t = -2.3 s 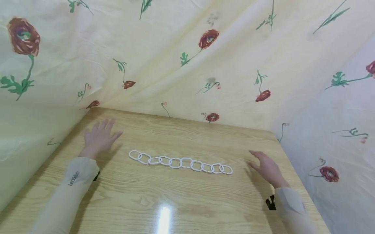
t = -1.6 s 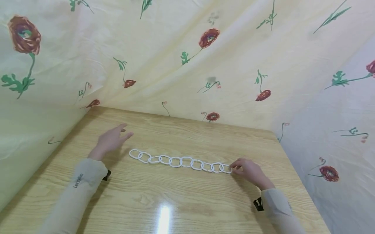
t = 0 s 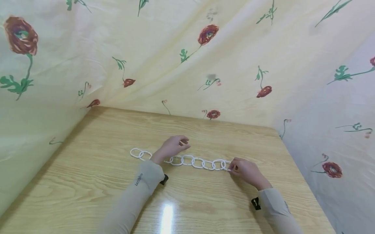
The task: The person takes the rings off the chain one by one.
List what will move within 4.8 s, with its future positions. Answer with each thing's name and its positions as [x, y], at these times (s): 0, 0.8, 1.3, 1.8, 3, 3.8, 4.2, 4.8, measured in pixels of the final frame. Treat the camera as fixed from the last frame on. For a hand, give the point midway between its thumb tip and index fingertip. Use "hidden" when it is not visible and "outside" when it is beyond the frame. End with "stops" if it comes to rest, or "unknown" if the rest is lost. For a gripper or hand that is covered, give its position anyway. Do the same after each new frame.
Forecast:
white plastic chain: [177, 161] [167, 158] stops
white plastic ring: [226, 166] [227, 164] [224, 160] [222, 157] [220, 154] [220, 153] stops
white plastic ring: [219, 164] [219, 164] [219, 164] [216, 161] [215, 158] [213, 155] stops
left hand: [195, 143] [213, 152] [219, 156] [219, 159] [219, 161] [217, 158] [215, 156] [215, 155]
right hand: [236, 172] [238, 170] [236, 166] [234, 163] [232, 161] [229, 159] [227, 159] [225, 160]

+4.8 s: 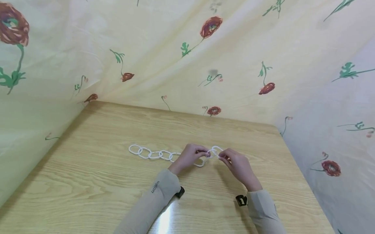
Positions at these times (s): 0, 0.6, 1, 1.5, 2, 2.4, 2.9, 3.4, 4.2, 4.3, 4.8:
white plastic ring: [217, 151] [217, 152] [218, 151] [221, 151] [224, 151] [226, 151] [226, 152] [225, 155] [226, 157] stops
white plastic ring: [212, 153] [212, 153] [212, 153] [211, 152] [209, 151] [208, 150] [208, 150] stops
right hand: [225, 158] [226, 158] [226, 158] [229, 158] [232, 158] [235, 158] stops

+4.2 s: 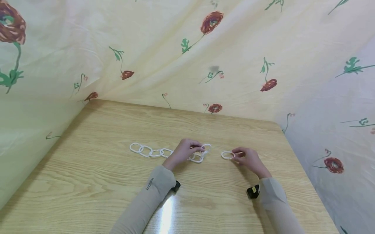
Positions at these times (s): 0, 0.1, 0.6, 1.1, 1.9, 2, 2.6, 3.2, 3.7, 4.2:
right hand: [238, 156] [238, 156] [238, 157] [238, 155] [216, 147] [215, 147] [214, 147] [216, 146] [217, 146] [218, 144]

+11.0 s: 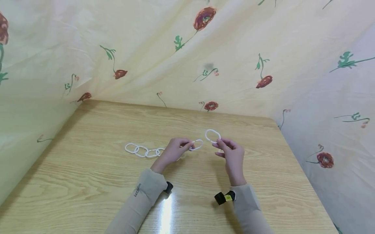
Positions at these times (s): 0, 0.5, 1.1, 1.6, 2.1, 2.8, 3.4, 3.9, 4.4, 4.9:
white plastic ring: [213, 136] [228, 137] [236, 142] [238, 150] [240, 154] stops
right hand: [224, 139] [239, 139] [247, 142] [249, 150] [251, 155] [250, 157] [250, 155] [235, 143] [217, 145] [210, 147]

